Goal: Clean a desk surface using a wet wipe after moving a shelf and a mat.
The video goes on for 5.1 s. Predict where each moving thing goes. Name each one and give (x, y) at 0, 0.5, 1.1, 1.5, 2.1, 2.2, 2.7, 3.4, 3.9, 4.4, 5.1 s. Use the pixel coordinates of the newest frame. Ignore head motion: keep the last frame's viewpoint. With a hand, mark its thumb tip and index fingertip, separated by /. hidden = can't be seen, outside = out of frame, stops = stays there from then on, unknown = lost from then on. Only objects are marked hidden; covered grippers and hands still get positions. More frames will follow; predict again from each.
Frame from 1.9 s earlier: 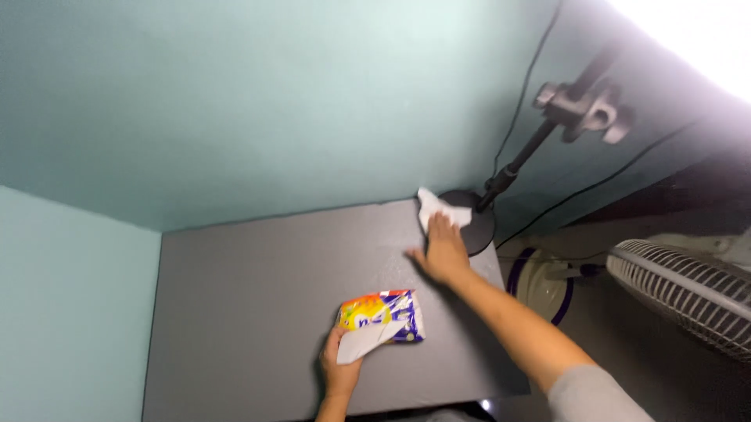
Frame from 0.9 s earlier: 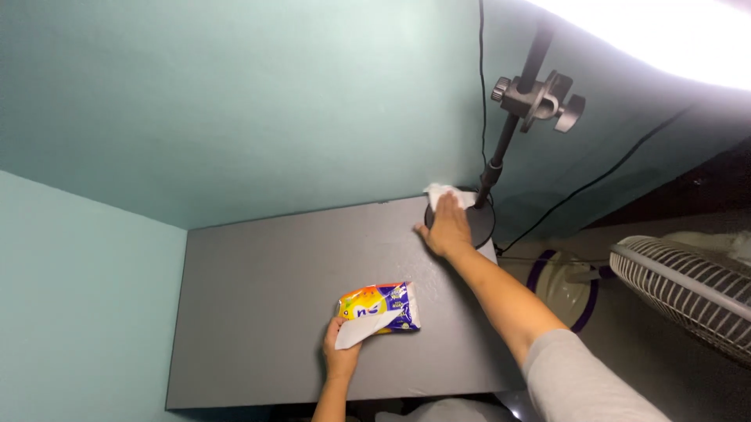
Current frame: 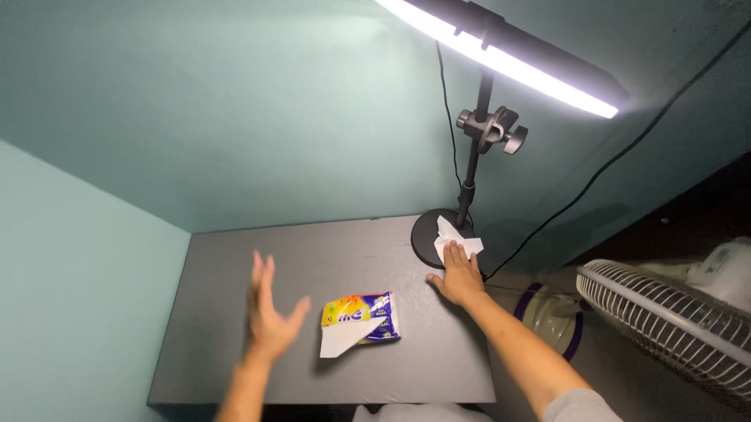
purple and yellow tissue pack: (359, 320) (359, 320) (359, 320) (353, 311) (351, 313) (353, 311) (348, 317) (348, 323) (353, 337) (205, 394) (189, 406)
white wipe: (454, 241) (453, 238) (444, 245) (421, 235) (441, 238) (444, 232) (454, 239) (426, 255) (455, 331) (270, 329) outside
LED lamp head: (499, 49) (477, 30) (531, 61) stops
left hand: (305, 301)/(267, 258) (462, 41)/outside (395, 265)/(377, 217) (369, 337)/(343, 293) (361, 346)/(344, 304) (361, 345)/(344, 304) (358, 344)/(343, 305) (358, 353)/(345, 311) (363, 363)/(347, 322) (225, 415)/(184, 404) (224, 419)/(182, 407)
right hand: (429, 276)/(449, 243) (430, 274)/(449, 242) (426, 280)/(446, 245) (401, 277)/(415, 238) (413, 275)/(434, 244) (425, 266)/(439, 239) (425, 265)/(449, 238) (423, 275)/(424, 262) (462, 330)/(463, 322) (291, 354)/(294, 355) (279, 421)/outside

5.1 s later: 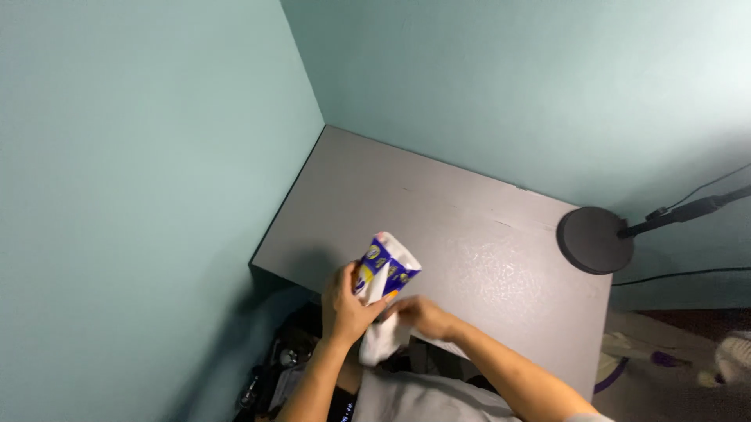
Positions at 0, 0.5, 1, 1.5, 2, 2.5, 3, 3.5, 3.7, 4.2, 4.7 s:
purple and yellow tissue pack: (384, 268) (479, 356) outside outside (605, 278) (599, 221) (615, 223) (606, 227) (597, 222) (600, 222) (593, 224)
white wipe: (383, 340) (545, 406) outside outside (660, 315) (672, 309) (669, 270) (657, 262) (651, 262) (653, 261) (657, 268)
left hand: (389, 295)/(358, 264) (485, 410)/(463, 349) outside outside (608, 321)/(591, 298) (611, 228)/(577, 209) (634, 198)/(618, 168) (645, 193)/(654, 185) (640, 189)/(645, 184) (638, 174)/(626, 159) (610, 206)/(573, 190)
right hand: (406, 319)/(390, 318) (505, 364)/(490, 343) outside outside/(574, 413) (653, 259)/(653, 253) (683, 269)/(681, 266) (681, 233)/(684, 236) (673, 231)/(671, 229) (668, 234)/(662, 235) (685, 222)/(675, 235) (695, 254)/(692, 249)

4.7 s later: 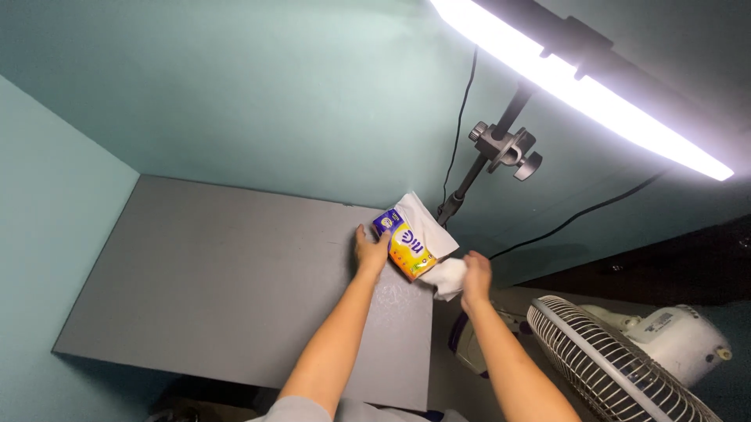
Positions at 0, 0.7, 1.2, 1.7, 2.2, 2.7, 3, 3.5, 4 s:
purple and yellow tissue pack: (411, 241) (422, 253) (422, 253) (422, 253) (422, 253) (422, 253) hidden hidden hidden
white wipe: (446, 278) (343, 335) outside outside outside hidden hidden hidden hidden
left hand: (388, 233)/(360, 224) (316, 350)/(337, 339) outside outside outside outside outside outside outside
right hand: (467, 257)/(469, 251) (350, 336)/(345, 336) outside outside outside outside outside outside outside

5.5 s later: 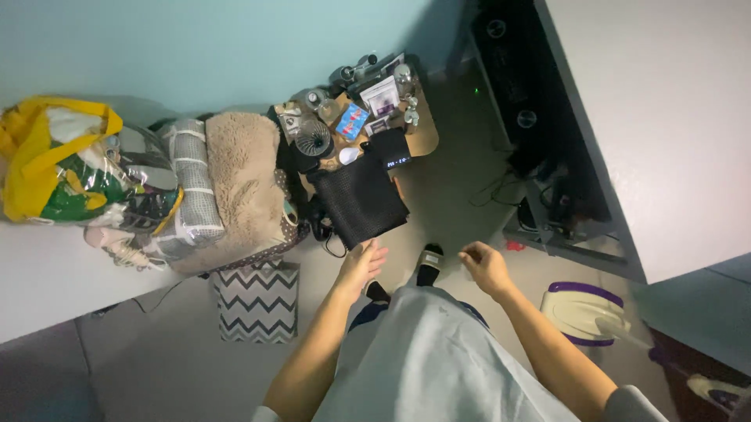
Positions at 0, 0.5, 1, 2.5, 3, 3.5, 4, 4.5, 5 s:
black rubber mat: (360, 200) (360, 200) (360, 200) (366, 172) (362, 188) (389, 202) (526, 270) (604, 203) (621, 120)
left hand: (373, 240)/(376, 239) (358, 243)/(365, 246) (360, 190)/(363, 190) (349, 202)/(349, 203) (343, 214)/(342, 215) (346, 242)/(343, 239) (386, 249)/(391, 244) (417, 186)/(428, 176) (470, 92)/(432, 92)
right hand: (463, 252)/(465, 252) (475, 277)/(480, 278) (409, 181)/(415, 176) (395, 175)/(402, 173) (389, 201)/(394, 200) (400, 217)/(406, 218) (547, 254)/(546, 227) outside (727, 120)/(737, 108)

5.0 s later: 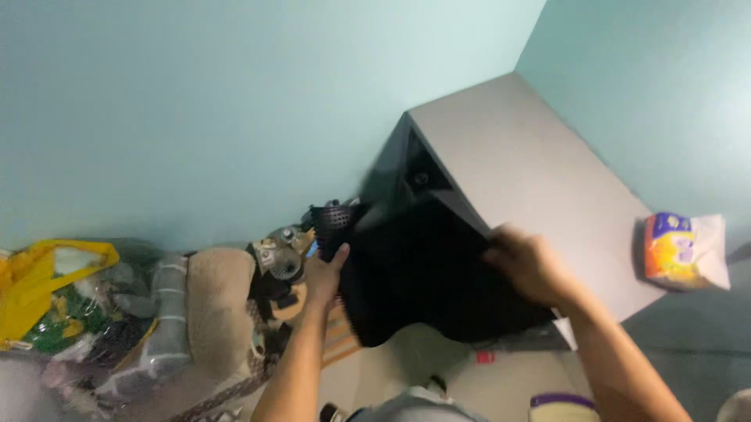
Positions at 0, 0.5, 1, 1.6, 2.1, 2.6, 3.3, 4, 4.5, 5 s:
black rubber mat: (428, 270) (436, 230) (466, 235) (507, 233) (530, 217) (517, 193) (508, 196) (488, 207) (493, 219) (485, 218)
left hand: (346, 252)/(325, 252) (346, 218)/(331, 223) (366, 208)/(352, 202) (416, 196)/(400, 203) (455, 145)/(442, 143) (503, 121)/(489, 102) (459, 143)/(456, 119) (460, 237)/(457, 239) (435, 194)/(433, 202) (414, 148)/(406, 152)
right hand: (491, 267)/(495, 260) (531, 251)/(531, 241) (571, 238)/(572, 227) (605, 264)/(602, 255) (628, 260)/(631, 256) (571, 263)/(570, 270) (558, 288)/(566, 293) (535, 291)/(535, 292) (543, 297)/(537, 306) (539, 309)/(545, 318)

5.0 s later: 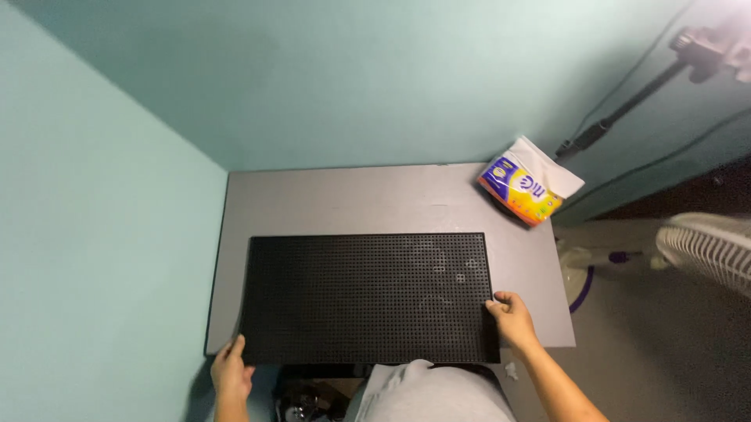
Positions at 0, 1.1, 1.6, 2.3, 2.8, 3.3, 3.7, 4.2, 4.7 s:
black rubber mat: (370, 298) (388, 295) (371, 302) (373, 297) (373, 306) (410, 287) (425, 288) (441, 289) (445, 289)
left hand: (241, 336)/(239, 339) (232, 386)/(236, 382) (264, 338)/(271, 326) (150, 395)/(151, 377) (263, 334)/(236, 335) (303, 304)/(284, 299) (318, 313)/(298, 293) (325, 318)/(313, 298) (354, 304)/(326, 280)
right hand: (488, 302)/(495, 295) (502, 298)/(500, 299) (486, 299)/(485, 298) (488, 305)/(488, 304) (488, 307)/(495, 304) (552, 285)/(559, 283) (546, 310)/(557, 308) (561, 314)/(564, 308) (536, 298)/(557, 277)

